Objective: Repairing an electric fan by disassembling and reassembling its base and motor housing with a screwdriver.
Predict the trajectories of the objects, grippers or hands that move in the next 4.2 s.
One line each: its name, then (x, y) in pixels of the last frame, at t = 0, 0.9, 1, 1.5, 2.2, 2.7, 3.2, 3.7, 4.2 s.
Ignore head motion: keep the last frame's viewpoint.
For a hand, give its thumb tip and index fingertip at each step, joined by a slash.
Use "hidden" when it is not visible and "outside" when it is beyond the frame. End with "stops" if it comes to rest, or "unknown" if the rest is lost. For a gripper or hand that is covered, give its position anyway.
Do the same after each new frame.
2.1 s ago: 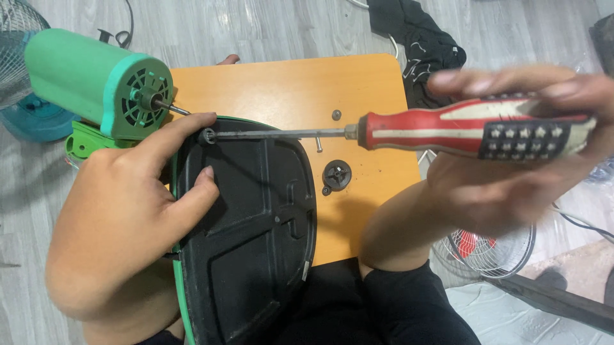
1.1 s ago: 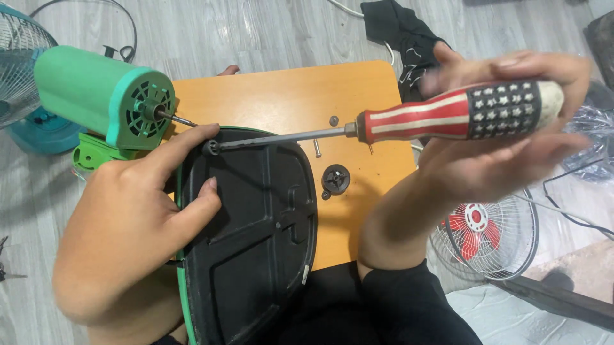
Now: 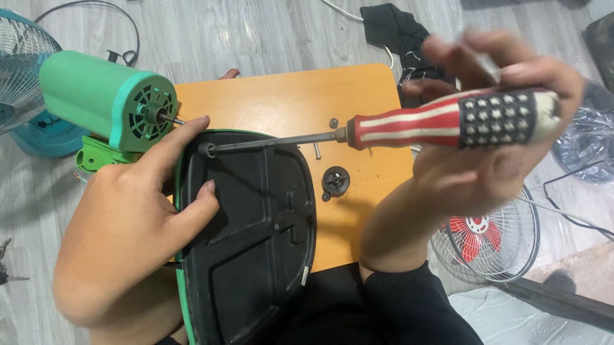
flag-patterned screwdriver: (408, 127) (405, 151) (407, 138) (406, 126) (406, 129) (404, 139) (408, 122) (418, 148) (427, 104)
green fan base with black underside: (246, 235) (246, 232) (245, 233) (244, 234) (244, 232) (243, 231) (244, 230) (245, 229) (219, 226)
black rubber foot with screw: (208, 150) (211, 146) (209, 145) (210, 149) (210, 147) (209, 147) (213, 145) (210, 147) (175, 144)
left hand: (202, 193)/(199, 124) (206, 189)/(209, 116) (205, 190)/(208, 118) (203, 189)/(204, 111) (202, 188)/(193, 99) (201, 191)/(195, 102) (204, 187)/(208, 130) (200, 185)/(208, 135) (167, 186)/(169, 121)
right hand: (501, 136)/(521, 66) (525, 205)/(536, 117) (555, 176)/(535, 109) (526, 146)/(536, 86) (497, 147)/(529, 80) (500, 138)/(525, 117) (486, 149)/(539, 90) (539, 131)/(551, 107) (457, 53)/(493, 39)

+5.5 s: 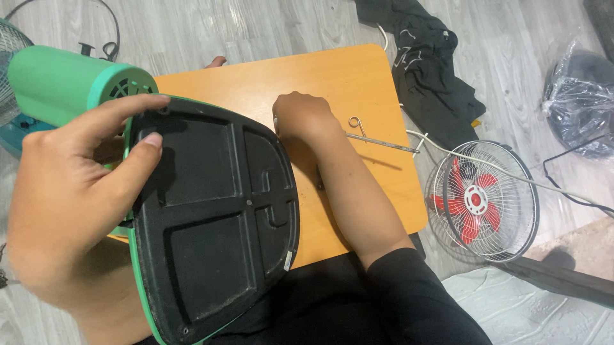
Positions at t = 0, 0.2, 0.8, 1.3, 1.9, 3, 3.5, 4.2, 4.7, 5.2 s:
flag-patterned screwdriver: (353, 137) (369, 138) (359, 200) (271, 286) (253, 282) (249, 284) (245, 293) (239, 283) (241, 269) (231, 265)
green fan base with black underside: (211, 213) (209, 214) (209, 198) (209, 192) (206, 182) (204, 183) (201, 182) (183, 191) (201, 180) (202, 179)
black rubber foot with screw: (163, 109) (161, 112) (163, 89) (159, 81) (135, 73) (135, 74) (131, 75) (109, 82) (134, 73) (134, 71)
black rubber foot with screw: hidden hidden hidden hidden (184, 295) (185, 297) (181, 301) (180, 299) (209, 284) (209, 282)
left hand: (147, 147)/(156, 106) (148, 150)/(141, 92) (147, 151)/(173, 105) (145, 135)/(162, 103) (129, 128)/(142, 100) (132, 130)/(148, 105) (129, 129)/(145, 104) (93, 288)/(105, 217) (221, 300)/(201, 274) (216, 296)/(206, 270)
right hand: (288, 128)/(288, 130) (300, 127)/(297, 129) (315, 211)/(303, 198) (235, 317)/(212, 307) (216, 302)/(204, 291) (214, 298)/(202, 293) (207, 311)/(196, 301) (206, 303)/(193, 298) (217, 289)/(206, 273) (213, 300)/(148, 230)

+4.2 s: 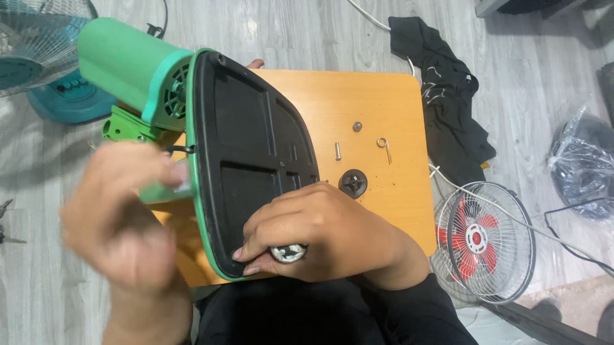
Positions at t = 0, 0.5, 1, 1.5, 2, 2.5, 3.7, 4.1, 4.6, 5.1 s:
flag-patterned screwdriver: (288, 252) (290, 240) (284, 234) (362, 211) (437, 203) (431, 199) (430, 212) (445, 188) (501, 149) (403, 136)
green fan base with black underside: (252, 163) (255, 161) (257, 160) (258, 163) (258, 164) (257, 164) (256, 162) (258, 161) (251, 164) (237, 172)
black rubber foot with screw: (220, 59) (224, 59) (227, 56) (229, 60) (229, 60) (229, 58) (225, 58) (225, 60) (223, 58) (206, 65)
black rubber foot with screw: (238, 256) (254, 252) (248, 251) (243, 250) (241, 252) (243, 253) (239, 257) (313, 210) (403, 154) (403, 154)
left hand: (172, 230)/(180, 175) (253, 274)/(244, 244) (251, 269)/(249, 242) (245, 266)/(242, 247) (244, 266)/(241, 247) (244, 267)/(242, 250) (259, 274)/(247, 235) (256, 265)/(254, 239) (243, 266)/(236, 244) (230, 269)/(205, 235)
right hand: (254, 267)/(250, 257) (264, 256)/(264, 237) (258, 266)/(227, 187) (433, 265)/(432, 250) outside/(591, 189) (611, 157)/(575, 174) (563, 216)/(593, 191) (591, 176)/(605, 155) (494, 116)/(533, 99) (386, 146)/(391, 130)

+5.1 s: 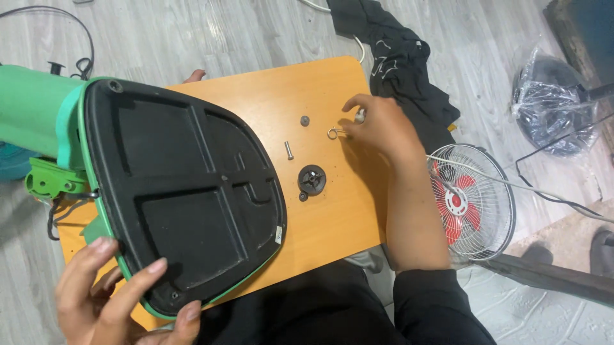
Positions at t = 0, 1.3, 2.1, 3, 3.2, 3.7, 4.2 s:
flag-patterned screwdriver: (362, 116) (375, 159) (372, 156) (367, 153) (367, 150) (354, 209) (334, 242)
green fan base with black underside: (182, 192) (202, 200) (209, 246) (205, 231) (206, 229) (221, 241) (229, 240)
black rubber foot with screw: (115, 86) (134, 97) hidden hidden outside hidden hidden
black rubber foot with screw: (304, 121) hidden hidden (300, 125) (302, 127) (307, 228) (277, 315)
left hand: (193, 293)/(157, 265) (144, 111)/(145, 128) (149, 332)/(155, 306) (147, 329)/(158, 311) (155, 322)/(157, 309) (228, 303)/(235, 260) (273, 284)/(261, 272)
right hand: (345, 130)/(349, 112) (316, 129)/(317, 125) (308, 127)/(310, 127) (301, 128)/(300, 119) (303, 129)/(306, 125) (299, 221)/(297, 191) (276, 273)/(280, 241)

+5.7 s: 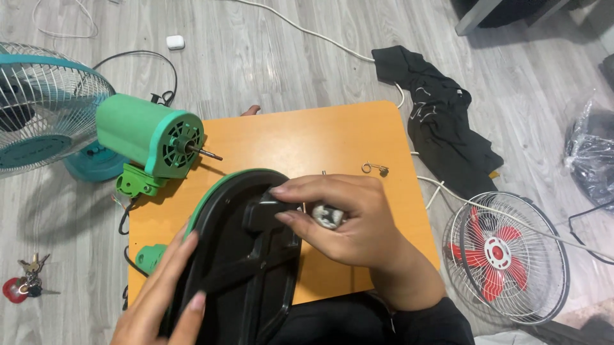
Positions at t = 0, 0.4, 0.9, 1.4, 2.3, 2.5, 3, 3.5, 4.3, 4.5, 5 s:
flag-patterned screwdriver: (328, 216) (285, 246) (291, 289) (282, 292) (278, 286) (280, 290) (280, 285) (283, 290) (282, 279) (282, 289) (284, 288)
green fan base with black underside: (240, 261) (243, 238) (244, 231) (239, 211) (240, 213) (241, 214) (244, 210) (243, 213) stops
black rubber foot with screw: (273, 199) (230, 248) (232, 300) (226, 283) (237, 281) (239, 284) (236, 290) (238, 294) (244, 291) (239, 295) hidden
left hand: (199, 302)/(194, 243) (229, 332)/(194, 314) (228, 292)/(192, 259) (238, 276)/(196, 248) (252, 295)/(233, 262) (242, 295)/(233, 260) (244, 293)/(233, 262) (249, 305)/(233, 265) (237, 292)/(235, 272) (241, 294)/(230, 276) (239, 290)/(230, 275)
right hand: (286, 221)/(281, 198) (246, 259)/(237, 240) (252, 302)/(239, 290) (243, 292)/(232, 280) (246, 289)/(244, 275) (247, 296)/(250, 290) (244, 298)/(234, 280) (248, 300)/(242, 290) (245, 299)/(257, 291) (241, 312)/(245, 299) (247, 301)/(244, 298)

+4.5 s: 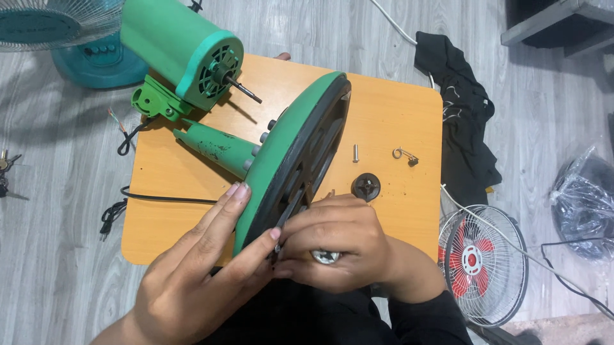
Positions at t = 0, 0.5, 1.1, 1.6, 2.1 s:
flag-patterned screwdriver: (326, 255) (326, 254) (319, 242) (335, 239) hidden
right hand: (276, 268)/(286, 256) (281, 258)/(283, 254) (272, 264)/(296, 247) (289, 283)/(323, 243) unknown

